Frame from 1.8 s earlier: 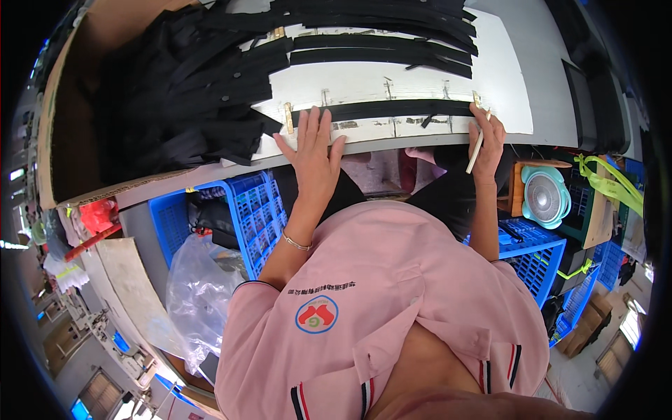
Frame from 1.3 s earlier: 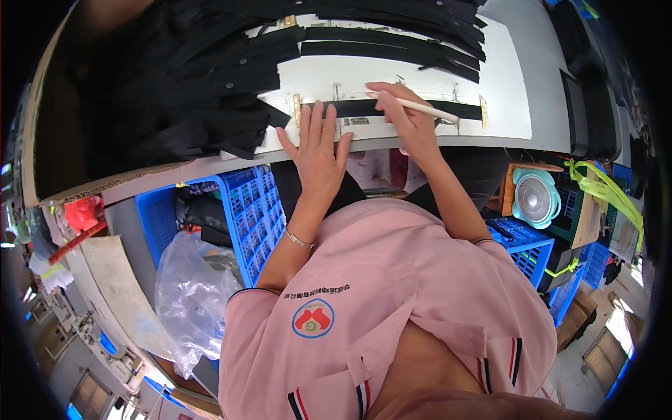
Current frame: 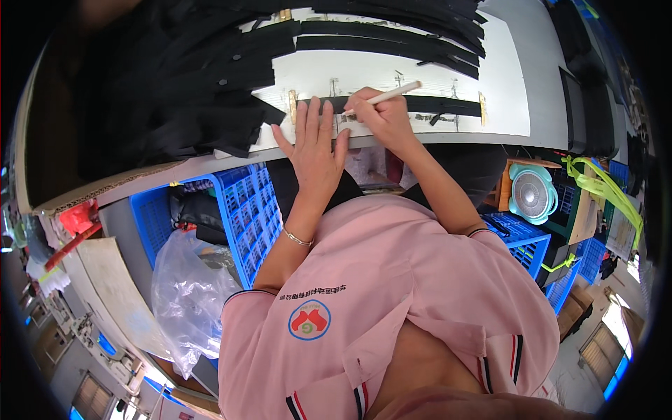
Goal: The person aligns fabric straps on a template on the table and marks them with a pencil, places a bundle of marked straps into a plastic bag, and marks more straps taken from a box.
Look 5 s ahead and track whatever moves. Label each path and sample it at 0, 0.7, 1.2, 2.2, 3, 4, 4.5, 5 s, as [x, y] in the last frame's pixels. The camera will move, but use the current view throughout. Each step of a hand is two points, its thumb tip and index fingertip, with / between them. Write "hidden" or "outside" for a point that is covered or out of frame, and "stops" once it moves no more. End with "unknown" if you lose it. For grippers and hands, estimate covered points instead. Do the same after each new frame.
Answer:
white pencil: [383, 97] [435, 96] [430, 95] [481, 102] [471, 101] [491, 110] [486, 105] [486, 103]
black fabric strap: [397, 104] [394, 104] [391, 104] [389, 103] [383, 102] [394, 53] stops
left hand: [346, 132]/[329, 106] [393, 129]/[390, 104] [389, 126]/[390, 107] [440, 111]/[442, 103] [439, 112]/[440, 101] [267, 96]/[273, 70] [257, 82]/[257, 64] [341, 86]/[340, 78]
right hand: [356, 101]/[351, 106] [411, 88]/[403, 91] [406, 93]/[402, 102] [462, 91]/[453, 95] [457, 96]/[450, 103] [471, 97]/[460, 101] [468, 92]/[457, 97] [467, 91]/[457, 91]

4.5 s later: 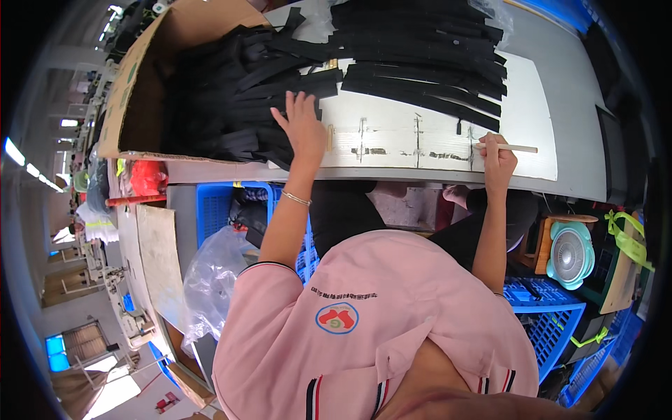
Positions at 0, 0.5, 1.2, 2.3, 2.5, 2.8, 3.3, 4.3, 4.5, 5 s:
white pencil: [507, 147] [507, 145] [470, 182] [498, 183] [496, 179] [431, 143] [400, 127] [418, 130] [458, 128] [454, 130]
black fabric strap: hidden [310, 124] [389, 135] [413, 139] stops
black fabric strap: hidden hidden [370, 122] [350, 112] stops
left hand: [312, 117]/[313, 102] [378, 127]/[376, 120] [445, 156]/[448, 138] [378, 166]/[365, 139] stops
right hand: [489, 135]/[480, 141] [487, 133]/[480, 135] [464, 161]/[469, 146] [490, 167]/[492, 151] [489, 161]/[491, 143] [408, 132]/[404, 120] [376, 127]/[372, 130] [394, 131]/[388, 138] [434, 123]/[427, 129] [431, 124]/[426, 130]

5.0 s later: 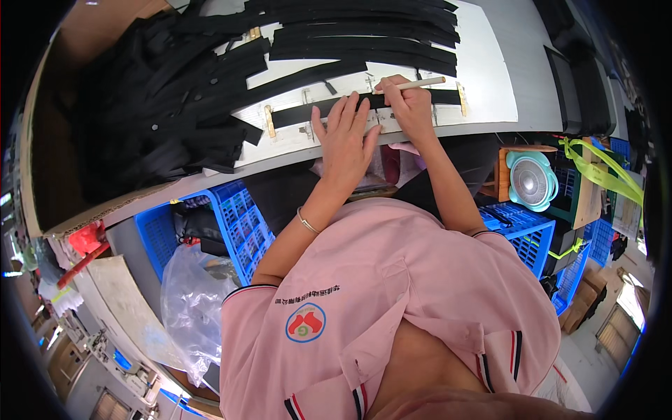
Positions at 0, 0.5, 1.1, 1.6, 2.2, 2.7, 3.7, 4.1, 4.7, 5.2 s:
white pencil: [411, 84] [406, 87] [471, 88] [459, 88] [455, 90] [455, 100] [440, 133] [455, 135] [383, 93] [345, 93]
black fabric strap: [370, 101] [369, 100] [368, 99] [365, 101] [364, 102] [364, 101] [366, 55] stops
black fabric strap: [284, 84] [284, 84] [284, 84] [284, 84] [284, 84] [276, 84] [352, 105] [369, 102] stops
right hand: [384, 81]/[377, 88] [381, 89]/[377, 97] [446, 82]/[433, 88] [440, 82]/[430, 86] [435, 87]/[430, 95] [432, 83]/[433, 78] [433, 116]/[442, 98] [449, 115]/[456, 101] [353, 93]/[343, 87] [317, 100]/[316, 98]

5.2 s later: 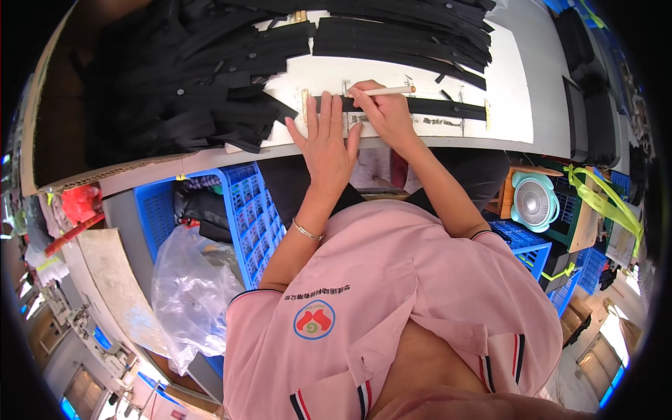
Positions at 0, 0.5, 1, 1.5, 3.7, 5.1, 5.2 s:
white pencil: [382, 91] [380, 94] [447, 98] [443, 97] [479, 104] [491, 107] [491, 107]
right hand: [354, 93]/[352, 92] [355, 101]/[351, 103] [417, 92]/[409, 94] [419, 92]/[413, 93] [464, 103]/[457, 106] [473, 100]/[464, 104] [472, 100]/[464, 103]

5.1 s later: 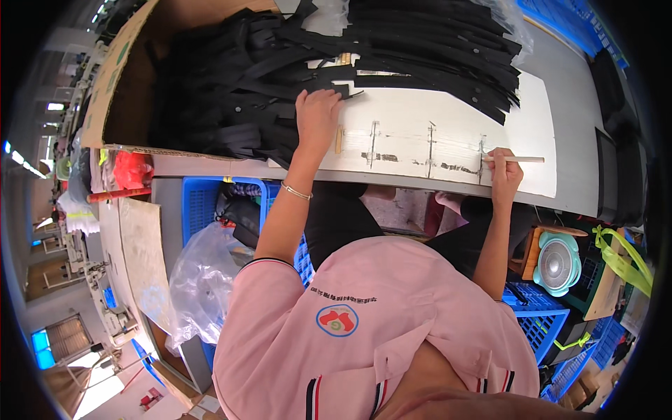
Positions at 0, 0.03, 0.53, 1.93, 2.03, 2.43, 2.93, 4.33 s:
white pencil: [514, 159] [515, 159] [513, 156] [470, 186] [474, 190] [490, 195] [490, 193] [414, 134]
black fabric strap: [275, 94] [275, 94] [361, 117] [414, 144] [419, 144] [429, 148] [423, 150] [423, 148]
left hand: [338, 102]/[336, 96] [340, 102]/[338, 96] [420, 132]/[423, 121] [399, 143]/[394, 126] [400, 148]/[397, 131] [383, 164]/[371, 134] [377, 172]/[369, 147] [384, 172]/[372, 146]
right hand: [497, 151]/[490, 154] [497, 151]/[489, 154] [496, 148]/[488, 152] [469, 175]/[477, 162] [475, 177]/[483, 163] [489, 183]/[496, 168] [489, 181]/[495, 169] [388, 132]/[386, 131]

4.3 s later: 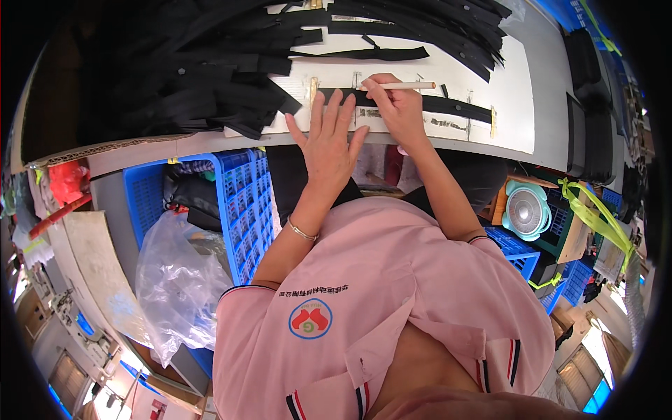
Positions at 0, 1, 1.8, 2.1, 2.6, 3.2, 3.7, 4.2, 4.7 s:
white pencil: [399, 86] [394, 87] [453, 97] [450, 97] [446, 96] [489, 138] [471, 156] [493, 145] [489, 112]
left hand: [364, 129]/[350, 100] [363, 130]/[347, 99] [362, 130]/[344, 99] [402, 118]/[399, 96] [406, 106]/[406, 101] [405, 108]/[405, 104] [424, 110]/[426, 102] [452, 113]/[453, 109] [453, 115]/[454, 110]
right hand: [369, 84]/[364, 82] [366, 94]/[361, 100] [431, 89]/[426, 93] [428, 89]/[424, 92] [426, 93]/[422, 99] [476, 117]/[480, 103] [467, 132]/[479, 120] [483, 126]/[488, 117] [473, 103]/[466, 103]

